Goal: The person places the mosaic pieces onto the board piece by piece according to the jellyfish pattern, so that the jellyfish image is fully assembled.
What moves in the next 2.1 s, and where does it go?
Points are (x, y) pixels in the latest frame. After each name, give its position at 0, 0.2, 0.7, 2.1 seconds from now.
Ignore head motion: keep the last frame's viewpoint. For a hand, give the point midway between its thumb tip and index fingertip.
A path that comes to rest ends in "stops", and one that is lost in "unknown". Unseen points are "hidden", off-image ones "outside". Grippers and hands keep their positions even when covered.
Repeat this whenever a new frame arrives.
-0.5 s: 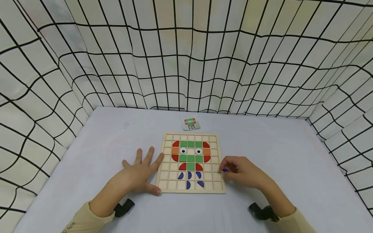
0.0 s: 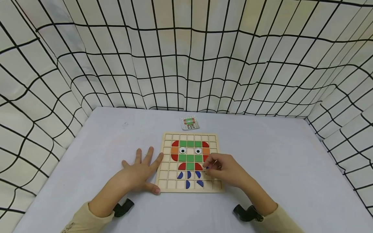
blue mosaic piece: (206, 169) (200, 170) (184, 179) hidden
right hand: (198, 169) (191, 169) (177, 178) unknown

